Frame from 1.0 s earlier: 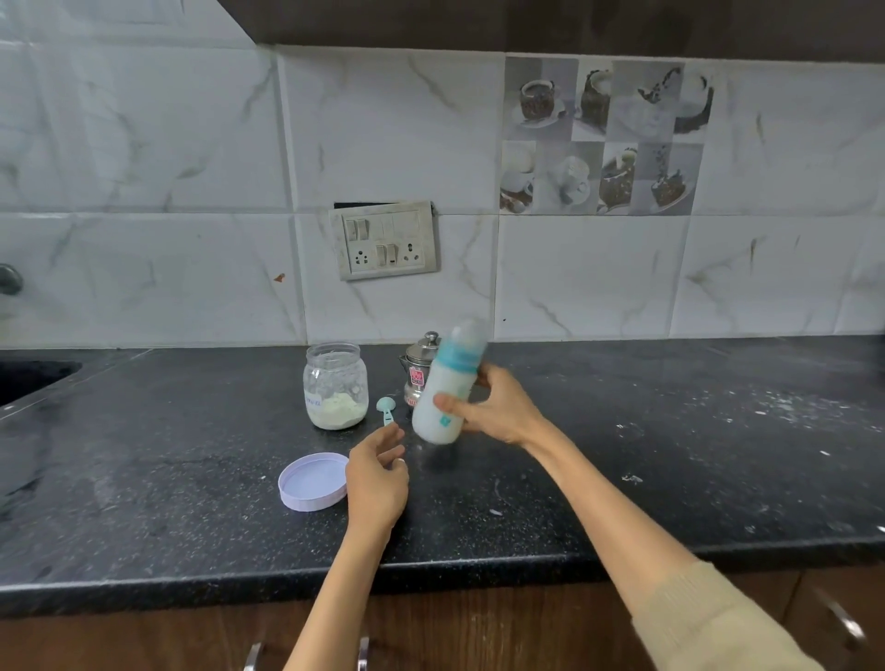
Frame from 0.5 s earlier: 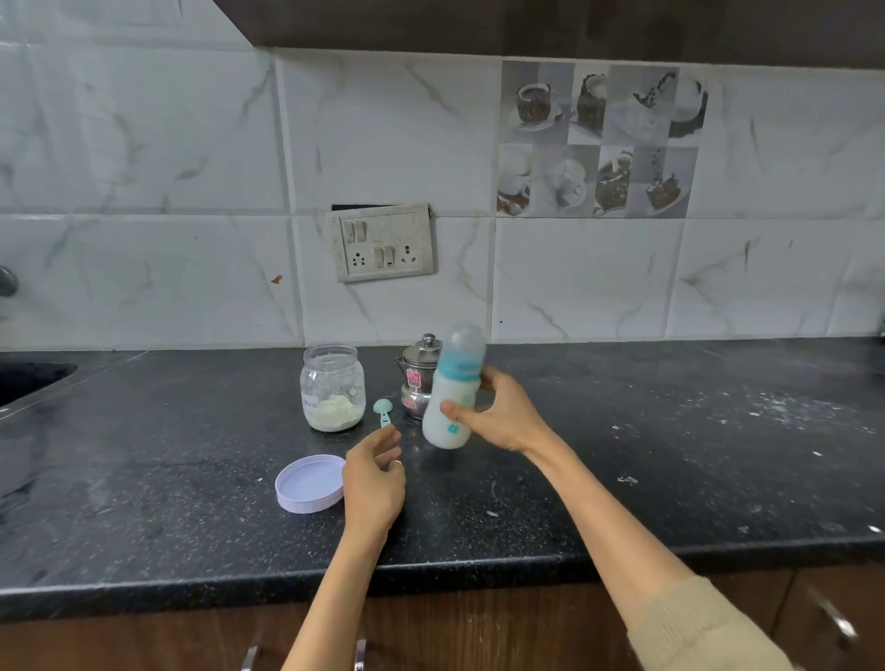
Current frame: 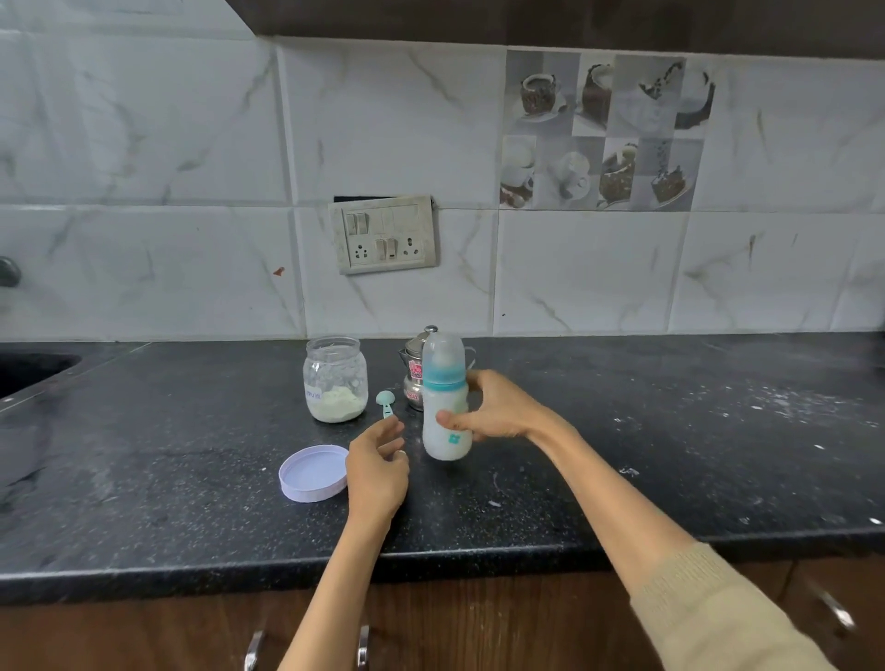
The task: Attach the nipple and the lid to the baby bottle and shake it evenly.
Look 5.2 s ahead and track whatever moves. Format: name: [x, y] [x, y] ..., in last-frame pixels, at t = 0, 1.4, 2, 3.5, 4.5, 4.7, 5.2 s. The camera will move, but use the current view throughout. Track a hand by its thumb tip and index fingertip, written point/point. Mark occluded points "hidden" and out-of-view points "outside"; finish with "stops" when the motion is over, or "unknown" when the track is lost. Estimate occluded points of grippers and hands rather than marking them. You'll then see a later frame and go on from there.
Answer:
baby bottle with teal collar: [445, 397] [444, 388] [454, 378] [447, 384] [467, 377] [507, 350] [520, 360]
right hand: [435, 408]/[439, 382] [431, 401]/[442, 369] [438, 395]/[450, 364] [434, 398]/[447, 367] [455, 388]/[468, 362] [495, 360]/[511, 343] [511, 371]/[526, 352]

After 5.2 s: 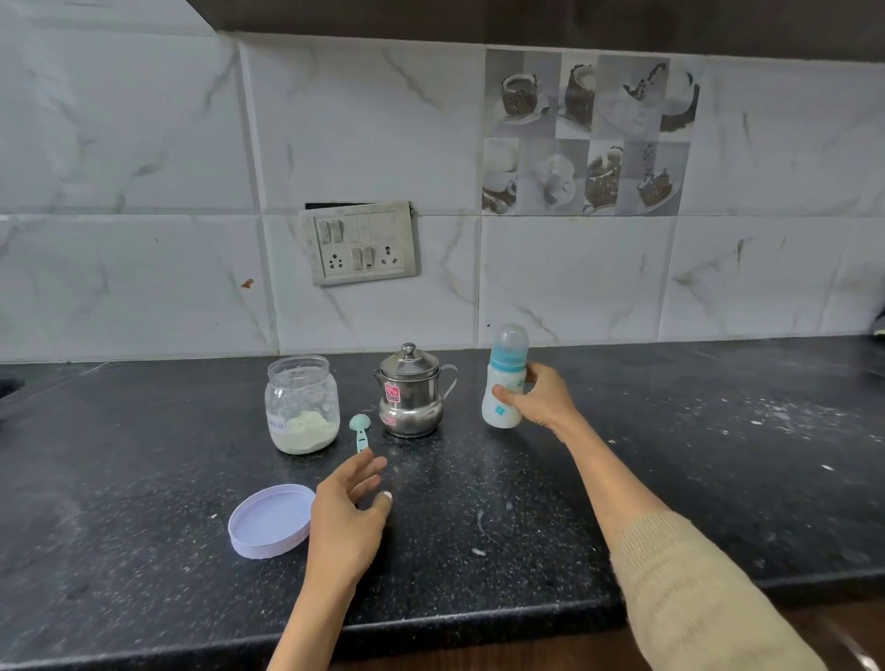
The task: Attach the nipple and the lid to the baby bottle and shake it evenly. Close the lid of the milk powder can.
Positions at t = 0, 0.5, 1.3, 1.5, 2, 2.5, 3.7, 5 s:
lavender plastic jar lid: [272, 520] [272, 520] [272, 520] [278, 503] [291, 356] [290, 352] [288, 366] [285, 370]
left hand: [384, 497]/[371, 447] [388, 500]/[371, 448] [343, 496]/[221, 477] [328, 486]/[248, 480] [335, 355]/[276, 331] [336, 401]/[274, 388] [339, 402]/[281, 393] [307, 389]/[273, 381]
right hand: [496, 391]/[512, 369] [496, 395]/[510, 372] [411, 428]/[382, 422] [345, 476]/[319, 461] [314, 327]/[297, 328] [272, 364]/[296, 337] [294, 383]/[279, 362] [278, 384]/[283, 361]

